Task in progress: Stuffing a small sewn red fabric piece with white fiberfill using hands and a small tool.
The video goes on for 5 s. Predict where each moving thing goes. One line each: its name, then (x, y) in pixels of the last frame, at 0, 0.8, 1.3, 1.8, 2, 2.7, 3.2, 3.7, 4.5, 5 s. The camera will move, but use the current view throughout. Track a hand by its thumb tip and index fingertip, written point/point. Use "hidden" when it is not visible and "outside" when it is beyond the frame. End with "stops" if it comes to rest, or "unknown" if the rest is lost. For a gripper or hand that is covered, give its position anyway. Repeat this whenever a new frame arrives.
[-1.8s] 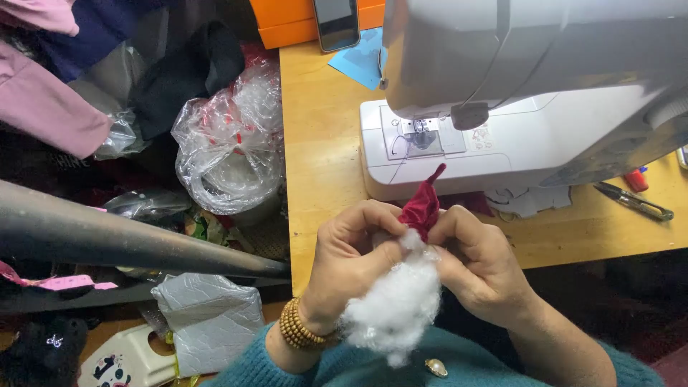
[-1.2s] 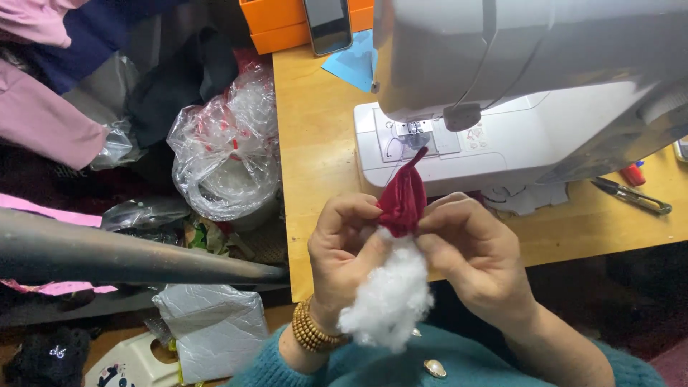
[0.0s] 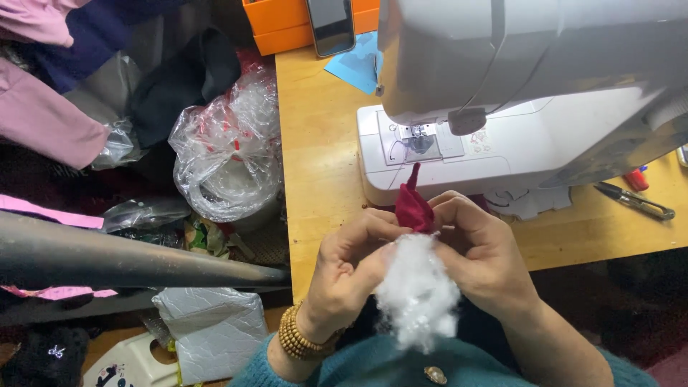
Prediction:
white fiberfill clump: (416, 290) (403, 278) (426, 281) (404, 289) (399, 282) (403, 286) (406, 298) (422, 296) (436, 297) (428, 290)
left hand: (397, 249)/(410, 238) (397, 239)/(391, 228) (409, 252)/(415, 239) (420, 242)/(398, 226) (405, 244)/(398, 216) (404, 248)/(403, 238) (396, 241)/(392, 212) (403, 242)/(394, 233) (408, 258)/(412, 253) (386, 245)/(408, 234)
right hand: (417, 243)/(418, 235) (412, 252)/(414, 251) (420, 239)/(423, 224) (421, 254)/(436, 251) (437, 257)/(431, 227) (429, 223)/(431, 238) (429, 231)/(444, 220) (415, 243)/(416, 228) (429, 227)/(424, 218) (423, 229)/(428, 223)

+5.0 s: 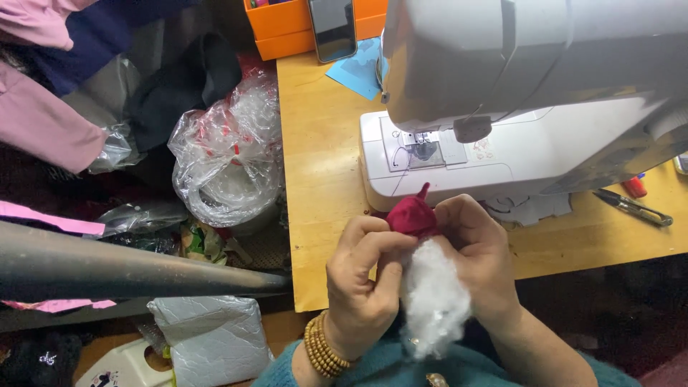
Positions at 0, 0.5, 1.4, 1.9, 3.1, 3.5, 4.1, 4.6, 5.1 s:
white fiberfill clump: (433, 298) (420, 293) (408, 291) (404, 264) (396, 277) (412, 271) (391, 281) (404, 282) (393, 293)
left hand: (392, 253)/(413, 242) (401, 260)/(400, 234) (408, 274)/(407, 248) (403, 257)/(411, 255) (403, 252)/(385, 228) (409, 255)/(413, 246) (397, 254)/(386, 233) (403, 259)/(414, 246) (407, 260)/(395, 236)
right hand: (427, 236)/(432, 230) (422, 246)/(412, 232) (425, 254)/(429, 260) (424, 248)/(426, 255) (425, 256)/(426, 265) (427, 256)/(425, 260) (421, 259)/(423, 263) (428, 254)/(433, 261) (424, 260)/(430, 268)

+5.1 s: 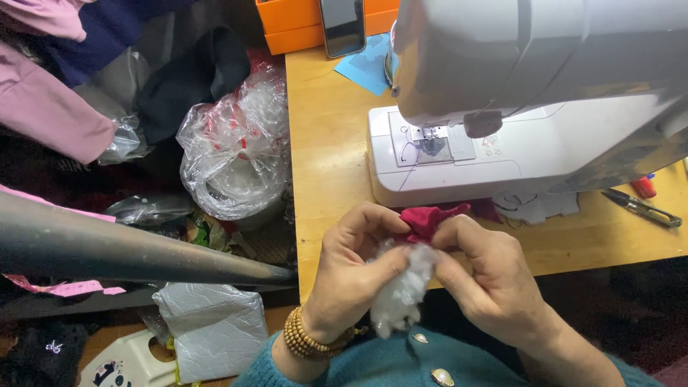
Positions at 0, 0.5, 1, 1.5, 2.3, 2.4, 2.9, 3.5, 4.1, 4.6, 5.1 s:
small sewn red fabric piece: (426, 221) (422, 212) (438, 199) (427, 219) (430, 212) (426, 214) (430, 212) (423, 215) (425, 206) (419, 217) (413, 214)
white fiberfill clump: (401, 286) (402, 260) (419, 239) (403, 270) (405, 266) (399, 273) (425, 262) (396, 248) (414, 241) (398, 271) (396, 255)
left hand: (415, 253)/(404, 228) (402, 223)/(384, 244) (432, 262)/(436, 226) (413, 243)/(402, 237) (419, 238)/(421, 236) (416, 240)/(413, 240) (419, 249)/(425, 228) (397, 241)/(399, 216) (406, 245)/(419, 226) (413, 249)/(396, 224) (392, 228)/(379, 210)
right hand: (432, 254)/(438, 262) (430, 243)/(433, 248) (435, 236)/(446, 239) (431, 254)/(433, 254) (429, 247)/(434, 245) (430, 248)/(434, 248) (437, 247)/(441, 251) (430, 251)/(439, 257) (434, 237)/(439, 241) (429, 250)/(434, 259) (420, 244)/(426, 254)

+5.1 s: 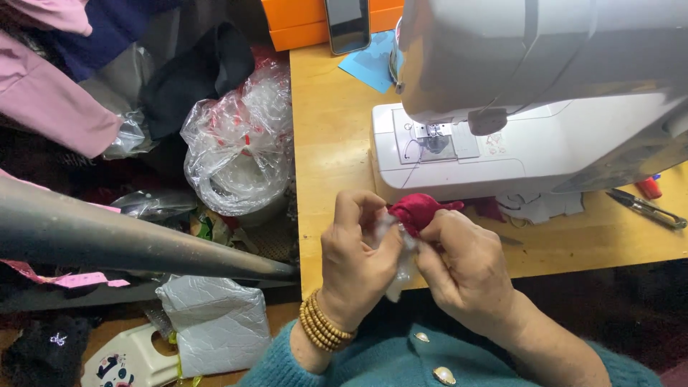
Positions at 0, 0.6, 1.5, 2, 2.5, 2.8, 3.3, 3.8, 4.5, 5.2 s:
small sewn red fabric piece: (415, 212) (427, 199) (424, 208) (411, 212) (411, 206) (424, 200) (424, 206) (424, 209) (423, 216) (416, 221)
white fiberfill clump: (398, 253) (409, 242) (410, 248) (407, 247) (390, 231) (406, 242) (411, 236) (411, 247) (407, 253) (401, 259)
left hand: (395, 225)/(381, 207) (424, 247)/(423, 214) (415, 239)/(420, 221) (405, 236)/(410, 228) (402, 223)/(373, 216) (404, 280)/(394, 217) (384, 235)/(398, 213) (401, 250)/(403, 250) (401, 250)/(398, 227) (412, 248)/(397, 240)
right hand: (422, 242)/(428, 251) (430, 234)/(441, 240) (429, 235)/(438, 244) (422, 240)/(427, 248) (421, 236)/(428, 242) (440, 226)/(444, 230) (434, 237)/(443, 240) (431, 241)/(438, 250) (431, 253)/(436, 258) (422, 252)/(433, 260)

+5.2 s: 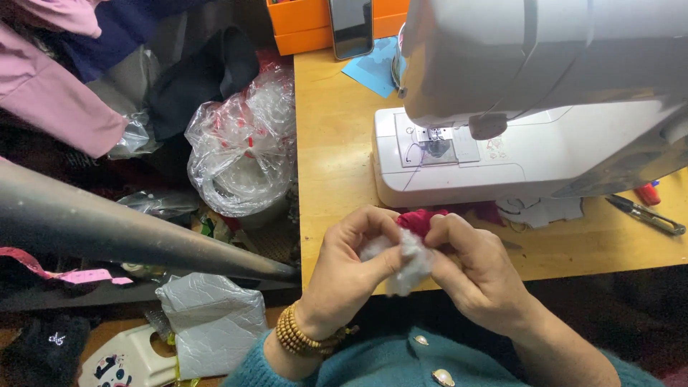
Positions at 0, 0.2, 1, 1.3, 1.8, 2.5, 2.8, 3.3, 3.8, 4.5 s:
small sewn red fabric piece: (417, 223) (414, 227) (409, 218) (412, 218) (411, 225) (417, 212) (413, 220) (399, 229) (396, 230) (371, 242)
white fiberfill clump: (402, 260) (395, 261) (404, 257) (410, 265) (409, 271) (417, 251) (398, 263) (402, 270) (398, 282) (408, 243)
left hand: (413, 249)/(398, 242) (401, 246)/(393, 222) (398, 242)/(389, 232) (404, 261)/(410, 242) (405, 241)/(405, 222) (408, 245)/(414, 238) (412, 241)/(392, 229) (400, 241)/(396, 217) (395, 257)/(398, 182) (390, 245)/(376, 217)
right hand: (422, 253)/(433, 261) (423, 259)/(429, 263) (427, 253)/(423, 248) (430, 250)/(430, 239) (419, 247)/(423, 253) (435, 239)/(431, 237) (428, 246)/(424, 248) (418, 249)/(419, 257) (426, 241)/(423, 244) (482, 242)/(494, 250)

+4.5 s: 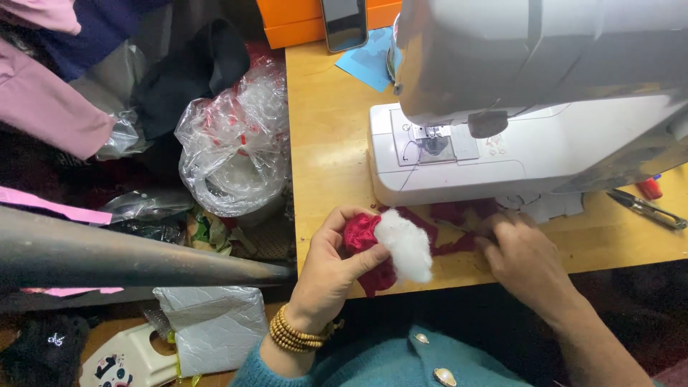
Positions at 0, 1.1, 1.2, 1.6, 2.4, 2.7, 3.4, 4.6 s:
small sewn red fabric piece: (368, 245) (389, 252) (388, 251) (398, 259) (407, 261) (397, 269) (405, 271) (391, 241)
white fiberfill clump: (405, 245) (434, 253) (437, 256) (448, 274) (457, 270) (455, 269) (453, 276) (435, 248)
thin metal stuffing tool: hidden (462, 244) (475, 240) (535, 234) (535, 251) (612, 237) hidden hidden
left hand: (387, 248)/(373, 219) (418, 261)/(392, 233) (413, 262)/(396, 230) (421, 275)/(408, 234) (427, 259)/(425, 232) (413, 260)/(405, 236) (429, 267)/(422, 244) (408, 233)/(410, 215)
right hand: (482, 239)/(493, 247) (468, 250)/(465, 242) (478, 246)/(479, 242) (521, 240)/(531, 231) (500, 253)/(505, 247) (600, 258)/(583, 243) (490, 267)/(453, 253) (463, 246)/(457, 234)

